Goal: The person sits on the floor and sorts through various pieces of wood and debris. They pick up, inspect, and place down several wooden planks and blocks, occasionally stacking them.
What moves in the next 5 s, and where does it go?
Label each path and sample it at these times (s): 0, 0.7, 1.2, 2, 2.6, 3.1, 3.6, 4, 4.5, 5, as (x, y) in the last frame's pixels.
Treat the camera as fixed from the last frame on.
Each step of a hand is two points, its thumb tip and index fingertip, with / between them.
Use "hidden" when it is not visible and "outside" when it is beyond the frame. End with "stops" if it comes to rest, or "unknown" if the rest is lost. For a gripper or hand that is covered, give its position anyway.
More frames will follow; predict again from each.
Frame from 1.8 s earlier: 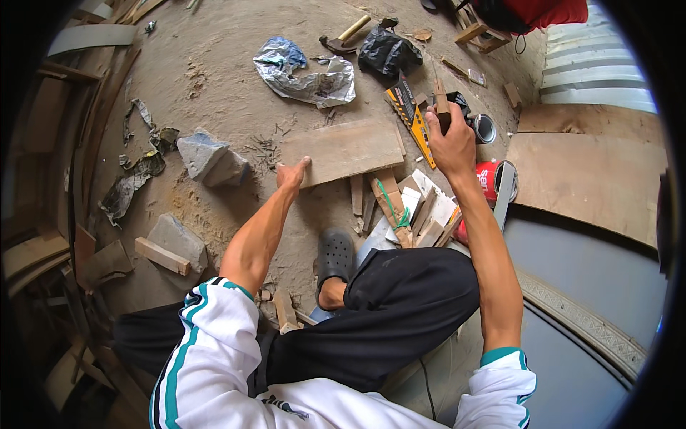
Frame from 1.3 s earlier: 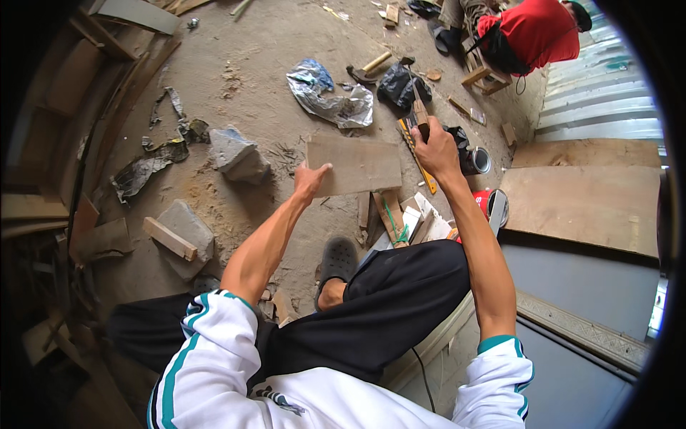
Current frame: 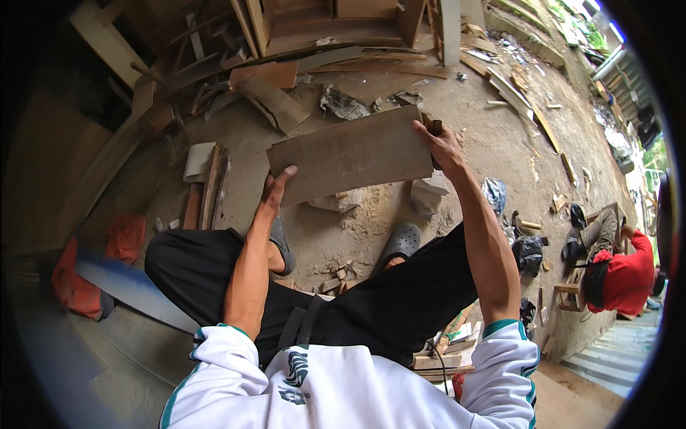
plywood board: (352, 156) (358, 176) (368, 193) (357, 198) (330, 221) (334, 210) (340, 214) (331, 215) (398, 210) (418, 195)
plywood board: hidden hidden hidden hidden hidden hidden hidden (345, 179) (308, 205) (317, 211)
hand saw with wooden handle: (431, 125) (383, 113) (418, 153) (408, 155) (453, 226) (451, 243) (456, 241) stops
left hand: (295, 168)/(292, 159) (294, 175)/(316, 174) (310, 177)/(319, 185) (287, 185)/(308, 197) (288, 197)/(273, 210) (326, 181)/(303, 181) (370, 180)/(351, 175) (348, 169)/(339, 179) (305, 180)/(290, 187) (275, 191)/(271, 206)
right hand: (416, 124)/(417, 131) (385, 145)/(400, 141) (408, 177)/(423, 176) (398, 165)/(409, 169) (441, 228)/(451, 234) (423, 260)/(427, 261) (343, 214)/(365, 189) (347, 219)/(363, 200) (403, 219)/(409, 216) (425, 201)/(424, 202)

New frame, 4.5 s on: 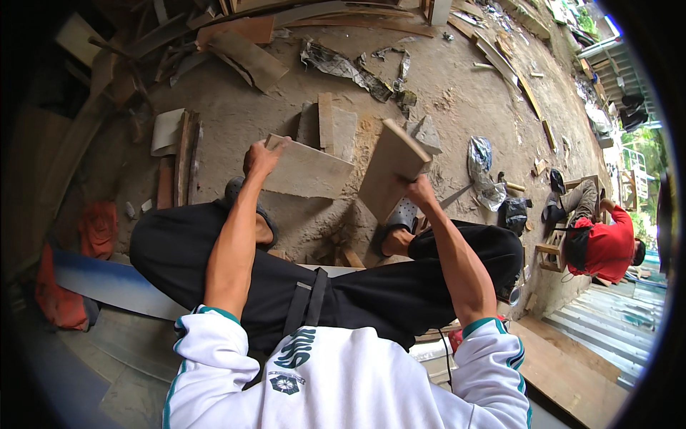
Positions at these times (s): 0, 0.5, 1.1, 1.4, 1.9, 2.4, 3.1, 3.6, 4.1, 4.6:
plywood board: (390, 169) (412, 155) (409, 141) (412, 132) (408, 136) (418, 165) (419, 160) (421, 159) (419, 161) (424, 165)
plywood board: (307, 172) (309, 177) (310, 174) (319, 173) (328, 174) (333, 186) (334, 179) (336, 182) (332, 184) (340, 176)
left hand: (290, 142)/(272, 150) (255, 157)/(249, 173) (249, 165)/(254, 178) (258, 158)/(263, 170) (270, 156)/(272, 170) (282, 164)/(277, 181) (283, 158)/(287, 175) (286, 162)/(285, 180) (284, 164)/(282, 180) (295, 163)/(280, 164)
right hand: (397, 179)/(401, 176) (421, 161)/(417, 162) (420, 148)/(411, 157) (422, 139)/(408, 144) (411, 146)/(402, 147) (401, 180)/(398, 181) (398, 182)/(402, 179) stops

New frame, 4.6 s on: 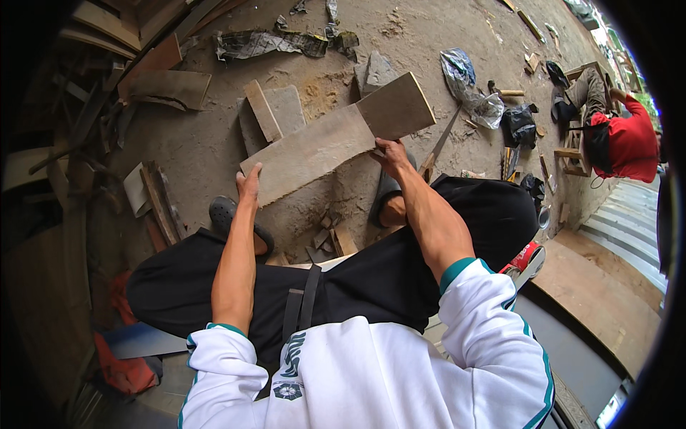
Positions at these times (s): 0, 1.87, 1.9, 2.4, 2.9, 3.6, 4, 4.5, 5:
plywood board: (396, 108) (388, 105) (388, 106) (386, 104) (387, 105) (381, 103) (378, 102) (364, 91) (348, 109)
plywood board: (311, 153) (300, 155) (300, 156) (299, 154) (302, 154) (297, 154) (292, 162) (308, 181) (287, 138)
left hand: (258, 163)/(248, 168) (250, 165)/(231, 172) (251, 165)/(231, 171) (251, 166)/(232, 174) (251, 167)/(243, 169) (271, 171)/(228, 174) (232, 158)/(234, 169) (289, 171)/(277, 182) (270, 152)/(279, 168)
right hand: (376, 138)/(380, 131) (366, 144)/(371, 134) (366, 144)/(371, 134) (366, 144)/(372, 135) (367, 142)/(373, 133) (365, 144)/(368, 138) (363, 139)/(368, 135) (369, 125)/(375, 113) (358, 96)/(368, 87)

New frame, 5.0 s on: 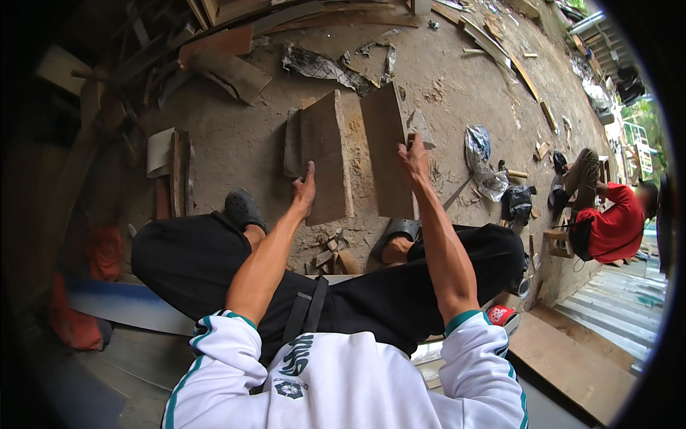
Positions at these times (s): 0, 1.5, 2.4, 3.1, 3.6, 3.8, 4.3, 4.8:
plywood board: (388, 150) (386, 164) (388, 162) (375, 171) (379, 179) (377, 183) (347, 129) (305, 185)
plywood board: (326, 159) (344, 171) (342, 167) (332, 175) (288, 156) (277, 164) (271, 167) (255, 181)
left hand: (309, 164)/(308, 183) (336, 175)/(324, 176) (337, 172)/(321, 171) (324, 172)/(322, 188) (286, 170)/(319, 174) (279, 177)/(303, 178) (260, 170)/(251, 189) (238, 184)/(251, 192)
right hand: (400, 142)/(409, 137) (395, 160)/(393, 156) (385, 166)/(390, 156) (382, 165)/(382, 164) (383, 180)/(384, 173) (381, 183)/(390, 164) (357, 135)/(359, 110) (310, 172)/(311, 163)

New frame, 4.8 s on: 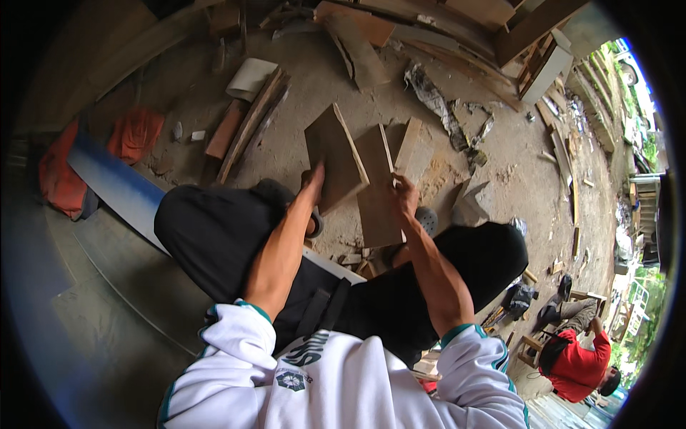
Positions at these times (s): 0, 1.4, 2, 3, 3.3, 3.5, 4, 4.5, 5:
plywood board: (377, 188) (349, 167) stops
plywood board: (336, 158) (315, 167) (316, 158) stops
dark wooden strip: hidden hidden (280, 109) (280, 109) (280, 109) (280, 109) (281, 108) (302, 125) (305, 140)
brown wooden strip: hidden hidden hidden hidden hidden hidden (274, 108) (296, 121) (293, 134)
short wooden strip: hidden hidden hidden hidden hidden hidden hidden (274, 108) (287, 119)
left hand: (323, 152)/(323, 165) (308, 170)/(288, 173) (265, 147)/(241, 128) (266, 150)/(253, 126) (264, 147)/(249, 120) (265, 142)/(250, 120) (265, 144)/(250, 123) (300, 135)/(285, 124) (271, 148)/(253, 139)
right hand: (389, 180)/(393, 173) (350, 173)/(354, 171) (349, 186)/(351, 188) (346, 194)/(348, 197) (348, 195)/(351, 198) (348, 197)/(351, 199) (346, 195)/(349, 196) (350, 200)/(353, 201) (344, 199)/(347, 199)

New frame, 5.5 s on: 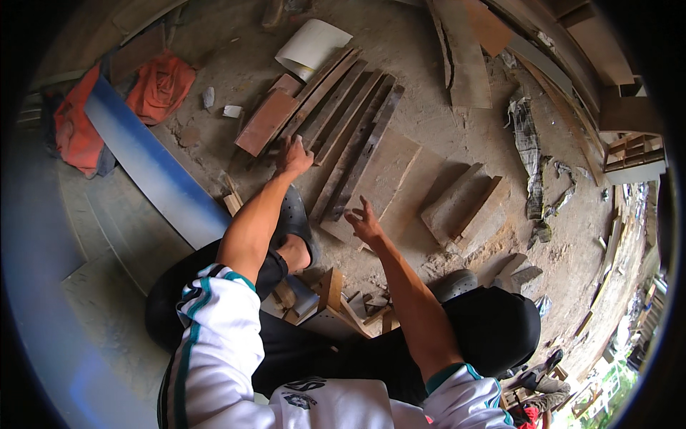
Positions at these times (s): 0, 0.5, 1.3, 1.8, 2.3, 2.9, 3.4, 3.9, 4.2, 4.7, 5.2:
long dark wooden batten: (311, 94) (311, 94) (311, 94) (313, 90) (321, 100) (438, 203) (498, 257) (527, 294) (533, 298) (539, 309) (512, 284)
long dark wooden batten: (317, 99) (317, 99) (315, 98) (322, 96) (330, 101) (459, 227) (536, 302) (537, 342) (539, 351) (543, 344) (520, 315)
left hand: (310, 152)/(296, 135) (322, 141)/(305, 143) (297, 134)/(286, 124) (296, 133)/(282, 113) (312, 136)/(290, 121) (419, 211)/(415, 208) (479, 249)/(467, 252) (516, 276)/(499, 284) (526, 287)/(500, 284) (536, 292)/(522, 286) (523, 260)/(516, 252)
right hand: (346, 212)/(360, 198) (334, 195)/(354, 182) (336, 198)/(352, 188) (338, 199)/(351, 187) (359, 201)/(371, 190) (428, 208)/(431, 211) (518, 263)/(512, 261) (530, 294)/(509, 290) (530, 306)/(522, 296) (514, 302)/(526, 288) (461, 288)/(488, 267)

